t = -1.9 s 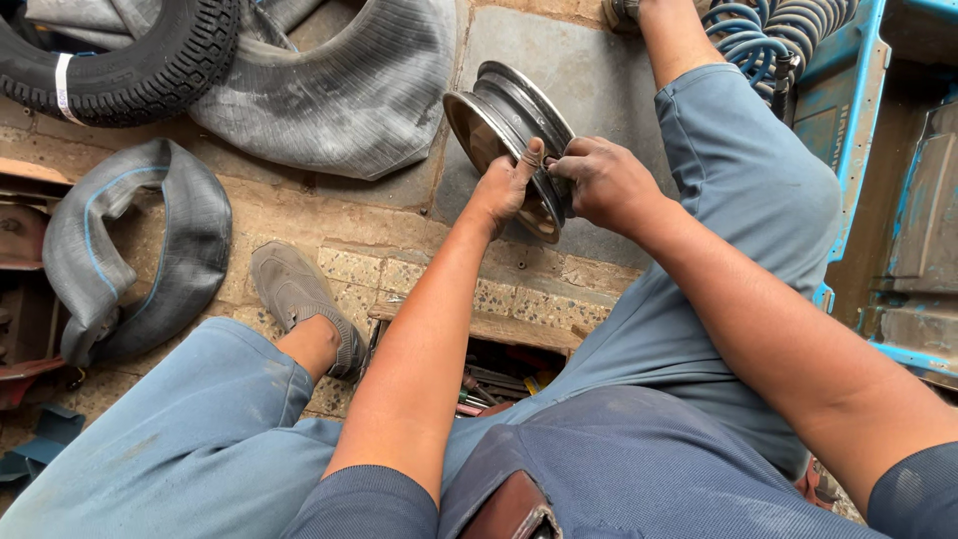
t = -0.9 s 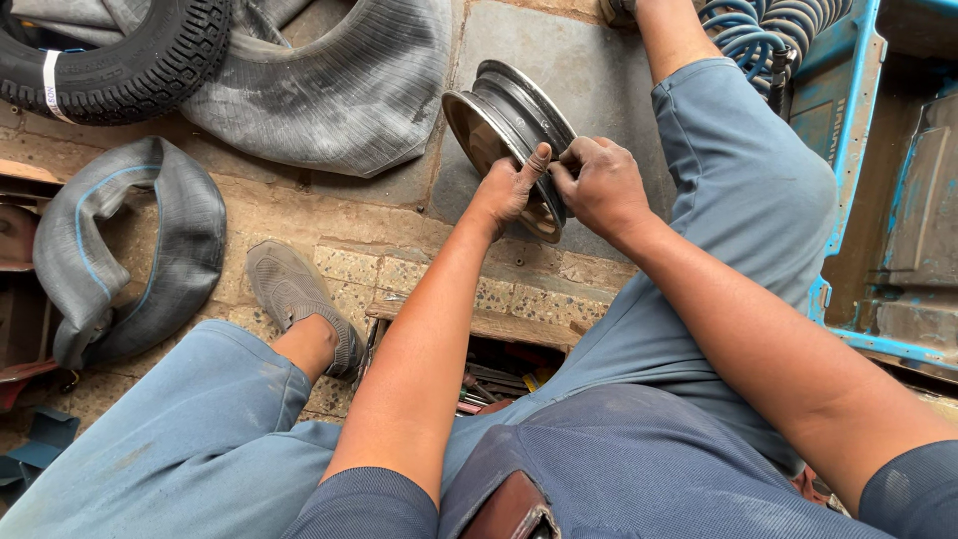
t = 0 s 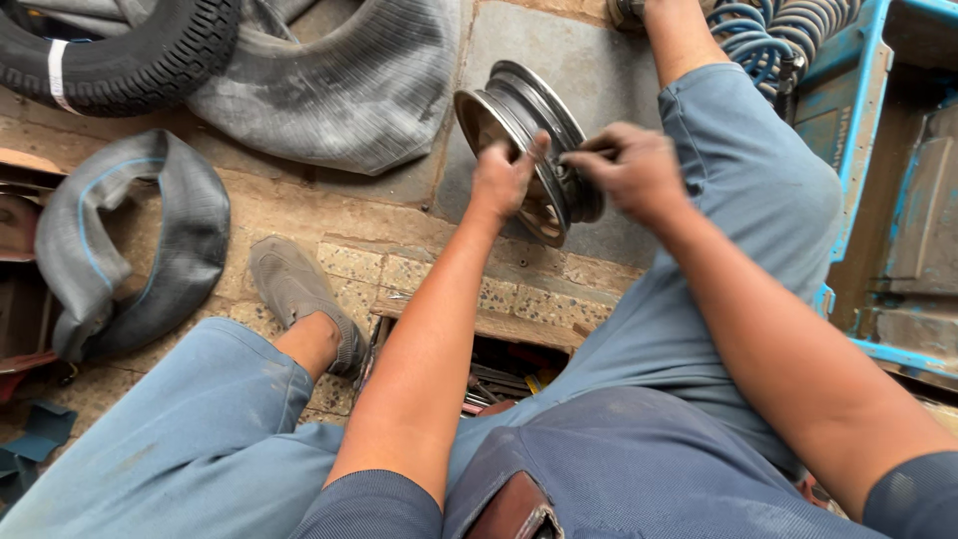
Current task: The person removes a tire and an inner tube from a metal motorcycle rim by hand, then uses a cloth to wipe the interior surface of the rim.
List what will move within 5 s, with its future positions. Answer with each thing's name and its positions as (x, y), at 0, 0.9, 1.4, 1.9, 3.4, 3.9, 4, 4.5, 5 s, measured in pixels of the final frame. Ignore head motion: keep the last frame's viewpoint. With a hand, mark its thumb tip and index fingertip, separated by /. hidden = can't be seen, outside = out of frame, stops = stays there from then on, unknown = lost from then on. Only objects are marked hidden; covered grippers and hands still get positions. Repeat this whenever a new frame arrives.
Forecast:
metal wheel rim: (528, 150) (546, 162) (546, 162) (546, 162) (518, 150) (518, 146) stops
small piece of green sandpaper: (566, 159) (585, 151) (586, 147) (576, 146) hidden hidden hidden hidden (548, 164)
left hand: (549, 134)/(528, 159) (585, 141)/(583, 150) (576, 150)/(588, 141) (567, 147)/(575, 135) (546, 154)/(540, 172) (549, 155)/(541, 173) (548, 157)/(543, 175) (540, 138)/(532, 157) (535, 135)/(531, 152)
right hand: (576, 158)/(587, 150) (594, 139)/(595, 147) (584, 155)/(585, 144) (583, 143)/(577, 136) (570, 188)/(566, 184) (568, 190)/(564, 190) (568, 190)/(563, 191) (573, 182)/(558, 168) (562, 177)/(551, 163)

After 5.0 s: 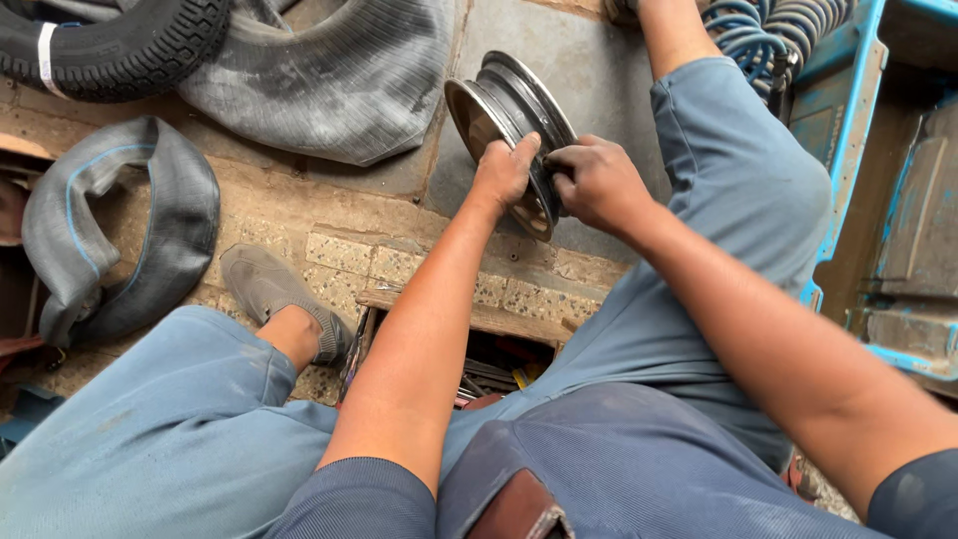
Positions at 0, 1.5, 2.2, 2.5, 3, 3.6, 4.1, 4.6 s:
metal wheel rim: (512, 138) (511, 138) (536, 151) stops
small piece of green sandpaper: (548, 160) hidden (576, 144) (587, 133) (574, 146) (587, 140) (577, 151) (570, 166)
left hand: (535, 132)/(530, 149) (540, 133)/(534, 154) (551, 127)/(523, 124) (581, 131)/(582, 125) (568, 118)/(569, 122) (580, 126)/(577, 131) (577, 136)/(577, 138) (574, 139)/(575, 141)
right hand: (561, 174)/(550, 160) (562, 173)/(549, 162) (585, 160)/(586, 141) (598, 146)/(597, 130) (595, 146)/(594, 129) (605, 115)/(590, 137) (589, 138)/(586, 140) (585, 144)/(591, 143)

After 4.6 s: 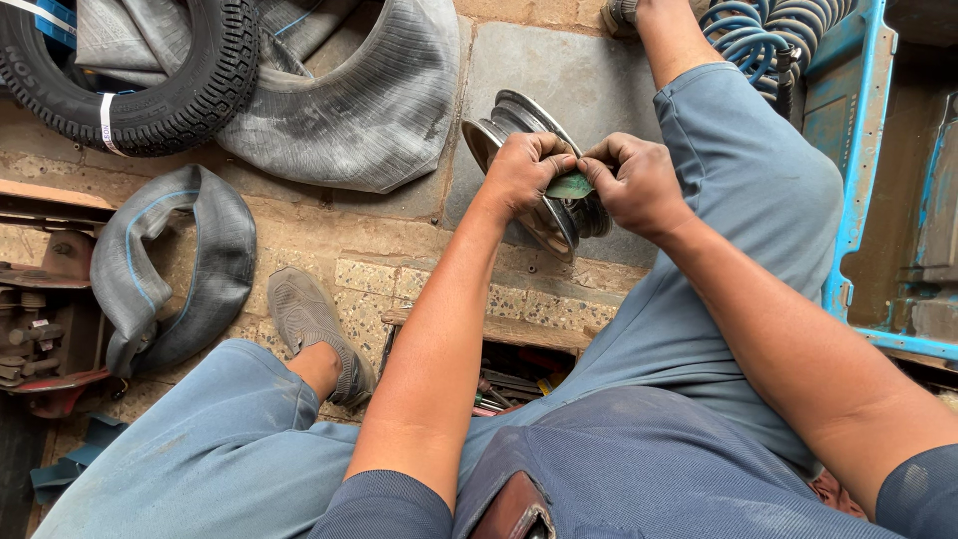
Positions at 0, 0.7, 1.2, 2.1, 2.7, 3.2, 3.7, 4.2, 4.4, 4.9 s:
metal wheel rim: (536, 172) (536, 172) (536, 172) (536, 172) (536, 172) (536, 172) (520, 163) (516, 156) (518, 157) (509, 154)
small piece of green sandpaper: (570, 184) (576, 181) (576, 184) (587, 164) (577, 164) (575, 191) (561, 185) (553, 175) (555, 178) (546, 173)
left hand: (573, 158)/(575, 159) (577, 159)/(578, 157) (573, 167)/(574, 160) (573, 163)/(572, 154) (571, 167)/(564, 157) (553, 131)/(542, 134) (528, 144)/(509, 148) (530, 140)/(533, 170) (527, 137)/(529, 170) (527, 136)/(531, 162)
right hand: (581, 163)/(589, 162) (584, 162)/(589, 168) (577, 177)/(578, 170) (582, 174)/(584, 158) (577, 172)/(576, 172) (587, 200)/(590, 191) (571, 196)/(571, 190) (556, 180)/(564, 173) (562, 187)/(564, 179) (555, 185)/(557, 178)

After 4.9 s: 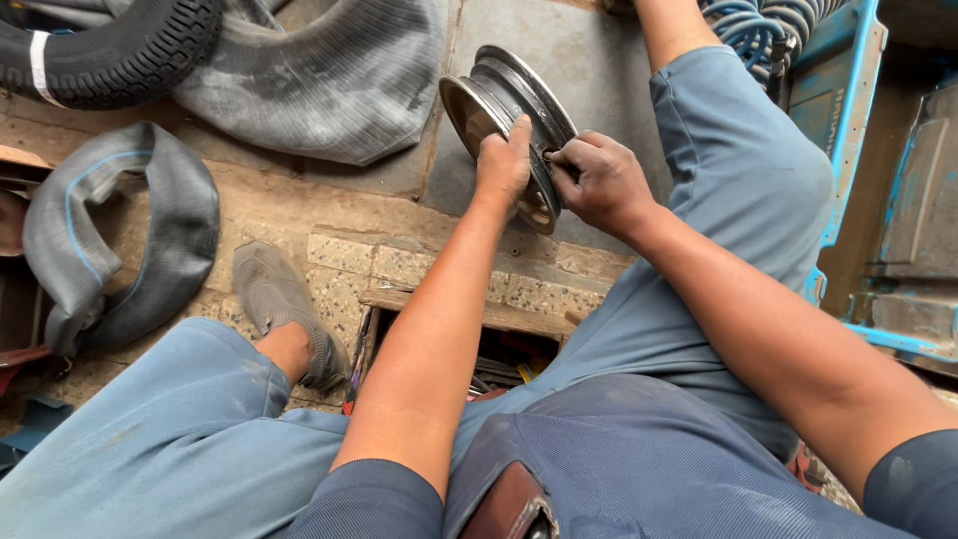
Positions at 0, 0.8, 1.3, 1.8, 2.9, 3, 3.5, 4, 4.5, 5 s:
right hand: (560, 169)/(562, 162) (565, 169)/(560, 154) (577, 173)/(582, 168) (554, 163)/(550, 151) (557, 155)/(566, 150) (556, 154)/(570, 152) (559, 165)/(565, 162) (559, 157)/(572, 157) (561, 165)/(563, 158) (562, 159)/(563, 150)

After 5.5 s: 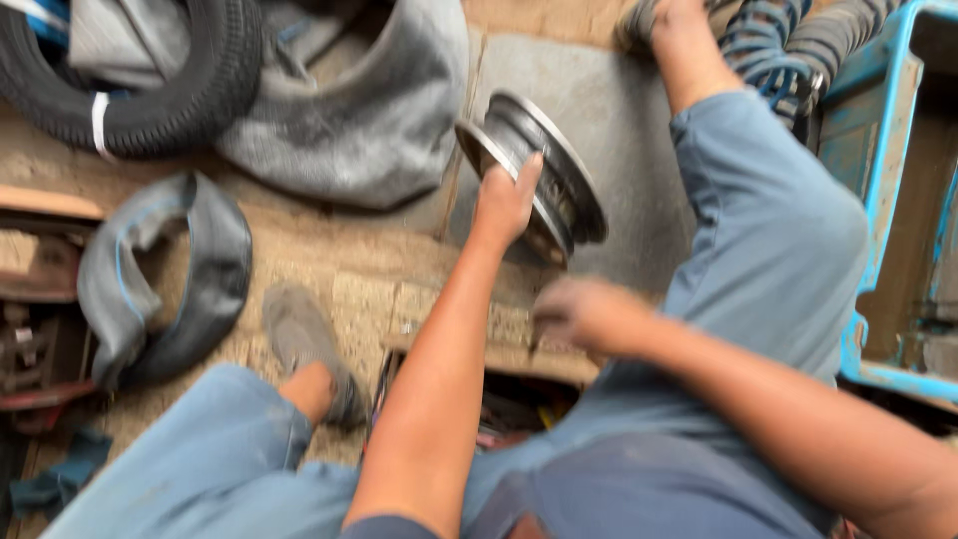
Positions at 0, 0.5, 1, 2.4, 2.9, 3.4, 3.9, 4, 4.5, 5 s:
metal wheel rim: (533, 175) (539, 170) (545, 170) (536, 202) (536, 202) (536, 202) (536, 202) (499, 143) (468, 139) (479, 145)
reddish-brown cloth: hidden (523, 418) (523, 418) (480, 461) (506, 450) (532, 268) (621, 151) (558, 117) (453, 111) (530, 152)
left hand: (536, 162)/(528, 179) (532, 156)/(524, 190) (536, 142)/(520, 173) (366, 403)/(296, 361) (461, 456)/(372, 302) (485, 360)/(456, 292) (487, 144)/(489, 162) (501, 151)/(491, 157) (501, 150)/(486, 146) (500, 180)/(486, 172)
right hand: (542, 335)/(532, 312) (545, 381)/(537, 367) (534, 364)/(526, 355) (469, 445)/(445, 455) (424, 442)/(409, 441) (581, 187)/(565, 158) (601, 147)/(617, 134) (540, 121)/(547, 94) (468, 143)/(460, 129) (458, 70)/(448, 78)

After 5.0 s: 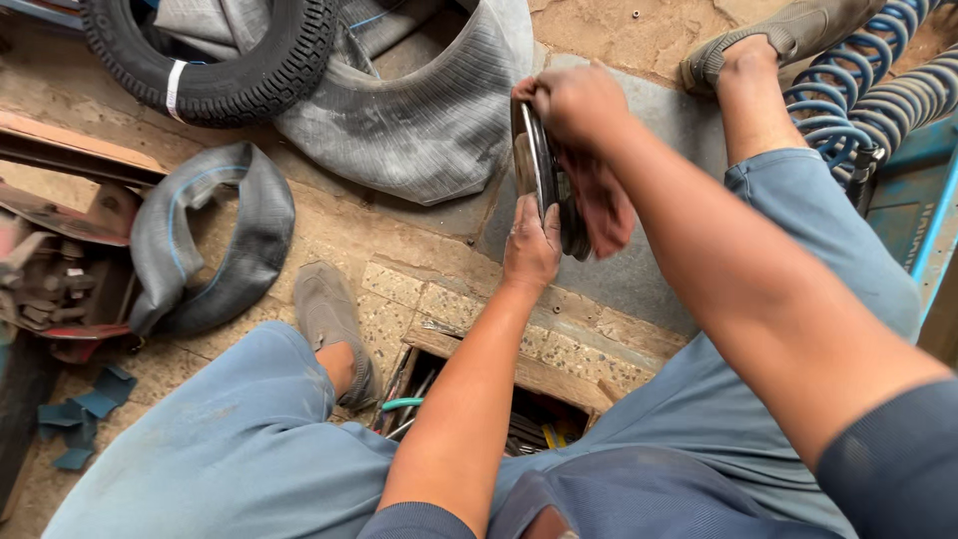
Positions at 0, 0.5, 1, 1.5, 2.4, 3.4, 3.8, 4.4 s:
metal wheel rim: (551, 172) (562, 154) (570, 199) (567, 193) (556, 210) (558, 197) (560, 197) (567, 218)
reddish-brown cloth: (596, 187) (567, 192) (606, 192) (593, 239) (598, 224) (594, 201) (598, 206) (606, 206)
left hand: (554, 206)/(539, 196) (559, 216)/(533, 202) (555, 191)/(553, 209) (527, 194)/(546, 209) (539, 180)/(562, 205) (518, 218)/(530, 247) (533, 207)/(552, 220) (544, 166)/(557, 200)
right hand: (535, 95)/(522, 101) (564, 201)/(559, 168) (564, 109)/(555, 116) (566, 180)/(554, 151) (569, 153)/(566, 139) (561, 128)/(567, 112) (563, 126)/(563, 117) (564, 124)/(560, 124)

